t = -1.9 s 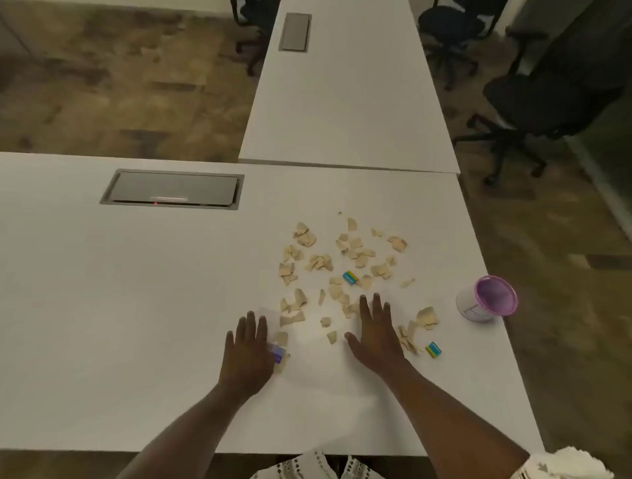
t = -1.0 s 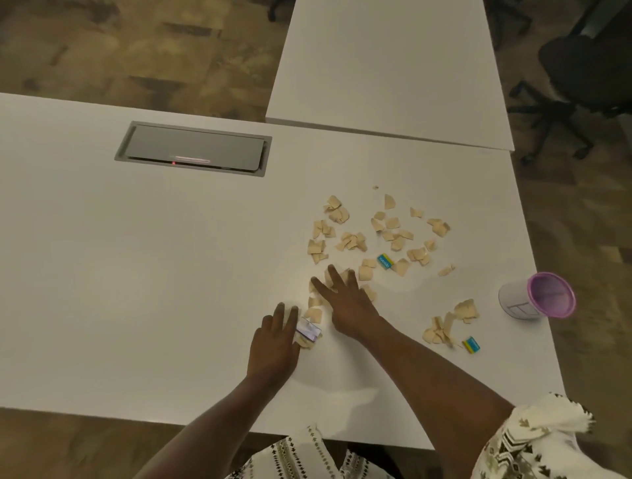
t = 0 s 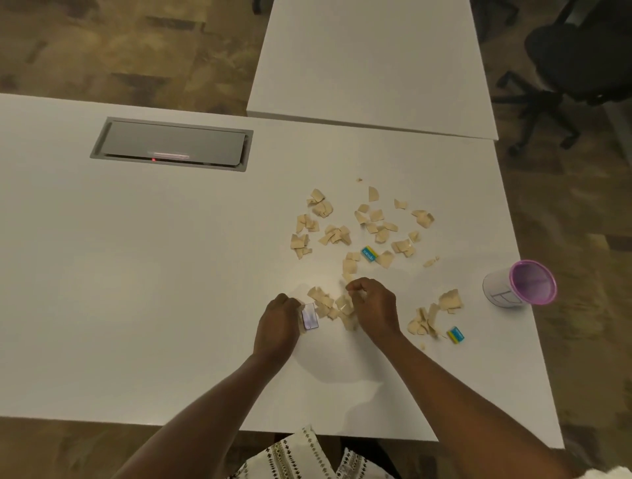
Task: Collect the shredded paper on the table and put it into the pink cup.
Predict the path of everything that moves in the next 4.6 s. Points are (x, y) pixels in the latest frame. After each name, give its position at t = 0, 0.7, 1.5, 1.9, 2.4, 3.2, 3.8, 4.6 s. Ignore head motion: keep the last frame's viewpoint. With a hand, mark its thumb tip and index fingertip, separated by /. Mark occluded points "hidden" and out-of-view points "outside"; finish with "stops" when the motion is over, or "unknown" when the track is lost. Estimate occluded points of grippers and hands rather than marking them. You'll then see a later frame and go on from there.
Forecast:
purple and white wrapper: (310, 317) (304, 308) (304, 308) (304, 308) (304, 308) hidden hidden (371, 293)
blue and yellow wrapper: (455, 335) (455, 335) (455, 335) (455, 335) hidden hidden hidden (433, 304)
handful of beige paper scraps: (346, 299) (421, 289) (523, 277) (514, 286) stops
handful of beige paper scraps: (434, 314) (434, 314) (434, 314) (434, 314) (434, 314) (410, 314) (385, 308) (433, 289)
left hand: (294, 311)/(300, 317) (401, 275)/(395, 283) (528, 275)/(522, 278) (531, 266)/(525, 267) (426, 303)/(422, 303) (322, 336)/(316, 301) (334, 319)/(333, 308) (385, 300)/(380, 277)
right hand: (356, 291)/(350, 289) (435, 287)/(430, 282) (555, 279)/(543, 274) (565, 275)/(554, 271) (464, 329)/(468, 314) (406, 333)/(413, 290) (406, 314)/(399, 311) (441, 295)/(438, 299)

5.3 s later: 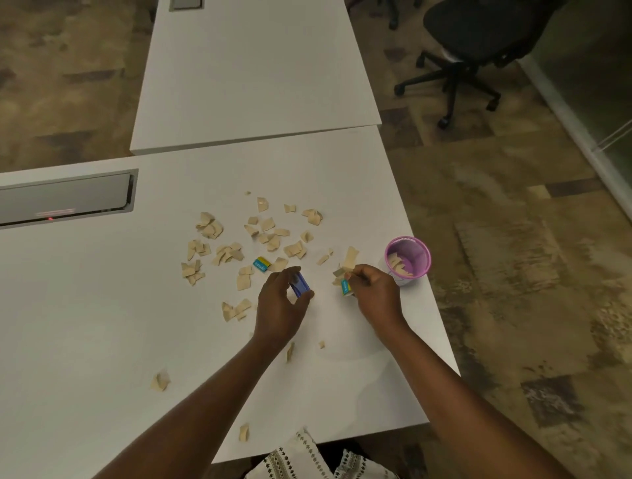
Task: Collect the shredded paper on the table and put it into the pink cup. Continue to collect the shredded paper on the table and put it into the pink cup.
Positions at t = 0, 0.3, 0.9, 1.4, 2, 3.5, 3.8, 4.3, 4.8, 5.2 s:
purple and white wrapper: (299, 284) (345, 260) (388, 246) (407, 260) hidden (394, 262) stops
blue and yellow wrapper: (347, 286) (402, 262) hidden hidden hidden hidden hidden hidden hidden hidden
handful of beige paper scraps: (346, 267) (405, 241) hidden hidden (421, 258) stops
handful of beige paper scraps: hidden (271, 303) (271, 303) (271, 303) (271, 303) (268, 310) (262, 307) (259, 308) (260, 310) (264, 311)
left hand: (312, 291)/(298, 267) (355, 270)/(341, 244) (395, 256)/(389, 227) (411, 267)/(410, 236) (355, 279)/(357, 254) (206, 367)/(169, 345) (232, 364)/(203, 335) (226, 347)/(240, 306) (226, 330)/(233, 322) (225, 318)/(234, 317)
right hand: (351, 276)/(347, 272) (409, 253)/(405, 250) (404, 254)/(401, 261) (429, 254)/(421, 252) (395, 268)/(390, 264) (254, 327)/(275, 286) (250, 338)/(252, 301) (266, 327)/(254, 305) (276, 317)/(266, 313) (276, 311)/(266, 307)

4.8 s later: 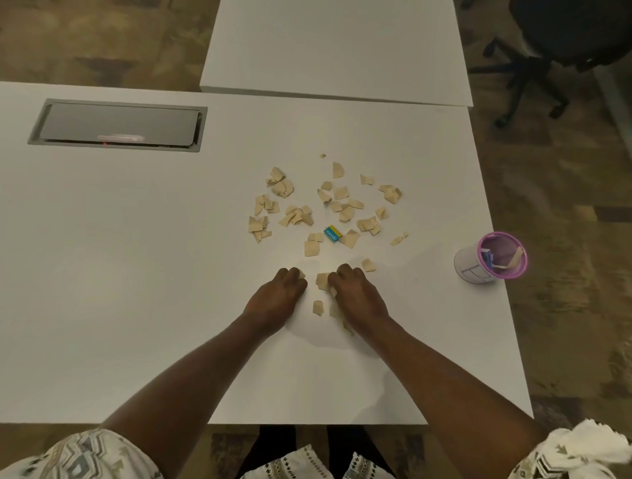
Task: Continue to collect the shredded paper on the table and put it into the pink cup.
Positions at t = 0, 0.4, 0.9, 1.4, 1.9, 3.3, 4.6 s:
handful of beige paper scraps: (324, 281) (331, 282) (332, 282) (332, 283) (376, 264) hidden (502, 260)
left hand: (293, 295)/(299, 288) (295, 282)/(303, 283) (294, 304)/(313, 267) (303, 302)/(307, 288) (329, 262)/(336, 262) (483, 257)/(484, 241) (323, 289)/(316, 251)
right hand: (346, 292)/(335, 285) (350, 285)/(338, 279) (340, 296)/(318, 271) (353, 288)/(343, 286) (380, 264)/(384, 269) (510, 255)/(504, 249) (354, 260)/(351, 248)

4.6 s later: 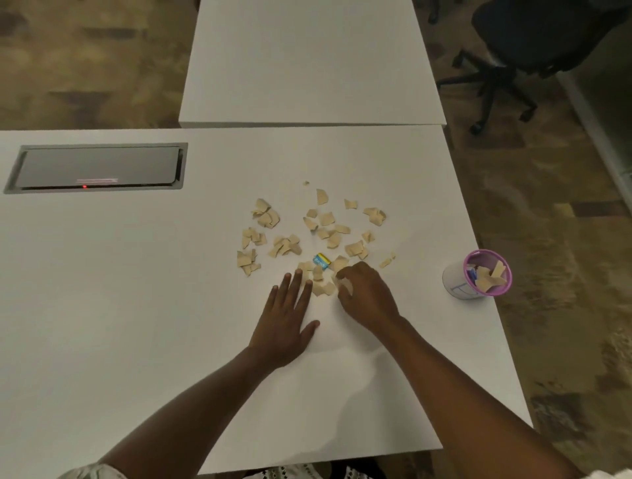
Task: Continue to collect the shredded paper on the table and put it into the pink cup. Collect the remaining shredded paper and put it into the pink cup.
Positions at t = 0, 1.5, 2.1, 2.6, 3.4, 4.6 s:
handful of beige paper scraps: (341, 277) (320, 285) (324, 284) (364, 278) (484, 264) (479, 264)
handful of beige paper scraps: hidden (301, 284) (302, 285) (313, 287) (479, 261) hidden
left hand: (316, 320)/(306, 282) (275, 325)/(294, 296) (289, 298)/(295, 291) (304, 291)/(310, 288) (474, 262)/(480, 261) (421, 297)/(419, 287)
right hand: (345, 288)/(341, 275) (329, 305)/(316, 279) (339, 286)/(334, 286) (365, 280)/(364, 282) (495, 263)/(491, 259) (463, 294)/(470, 265)

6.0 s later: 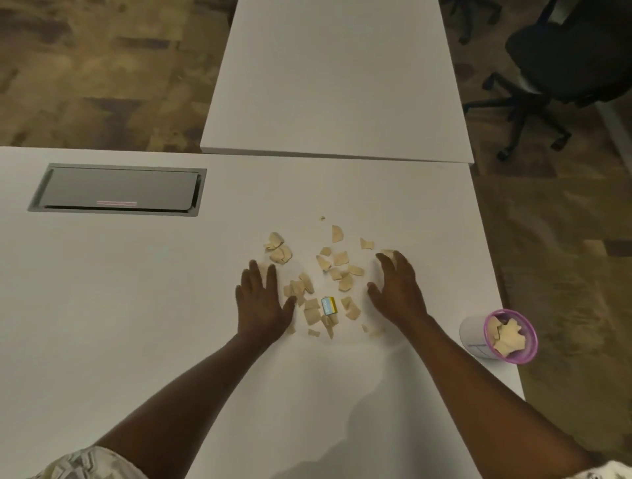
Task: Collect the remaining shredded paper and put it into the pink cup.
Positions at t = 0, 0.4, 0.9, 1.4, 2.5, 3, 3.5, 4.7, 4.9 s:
blue and yellow wrapper: (329, 305) (329, 305) (329, 305) (334, 317) (335, 341) stops
handful of beige paper scraps: (339, 268) (339, 268) (331, 267) (347, 297) (412, 336) (527, 333) (514, 334) stops
handful of beige paper scraps: (299, 287) (305, 287) (310, 296) (312, 314) (336, 323) (480, 327) (503, 326) hidden hidden
left hand: (292, 299)/(269, 271) (313, 302)/(292, 272) (310, 320)/(313, 285) (311, 346)/(316, 319) (327, 330)/(335, 328) (473, 332)/(480, 332) (494, 331)/(504, 328) (475, 341)/(479, 319) (446, 358)/(445, 334)
right hand: (371, 284)/(382, 256) (352, 282)/(357, 255) (343, 274)/(325, 248) (354, 320)/(337, 298) (406, 337)/(407, 333) (522, 333)/(522, 326) (540, 339)/(538, 322) (486, 374)/(501, 333) (477, 368)/(496, 328)

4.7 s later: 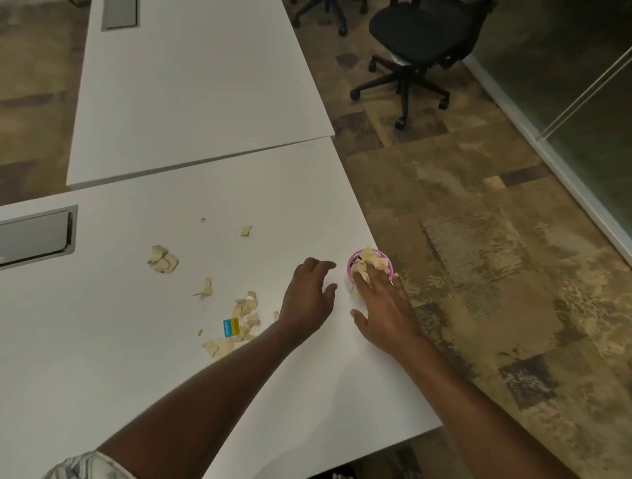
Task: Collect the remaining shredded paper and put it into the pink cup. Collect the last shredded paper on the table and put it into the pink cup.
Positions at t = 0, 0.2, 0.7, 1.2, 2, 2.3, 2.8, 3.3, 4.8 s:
clump of beige paper scraps: (162, 260) (162, 260) (162, 260) (162, 260) (162, 260) (162, 260) (157, 261) (185, 278) (207, 336)
left hand: (333, 283)/(334, 263) (314, 305)/(311, 285) (281, 340)/(275, 319) (262, 350)/(256, 328) (191, 334)/(162, 308) (170, 295)/(139, 272) (195, 266)/(174, 246) (211, 298)/(208, 272) (212, 355)/(211, 347)
right hand: (353, 308)/(359, 269) (348, 306)/(356, 267) (342, 302)/(355, 265) (341, 287)/(355, 275) (282, 303)/(297, 277) (267, 295)/(274, 282) (235, 243)/(231, 219) (230, 251)/(219, 240) (259, 328)/(251, 329)

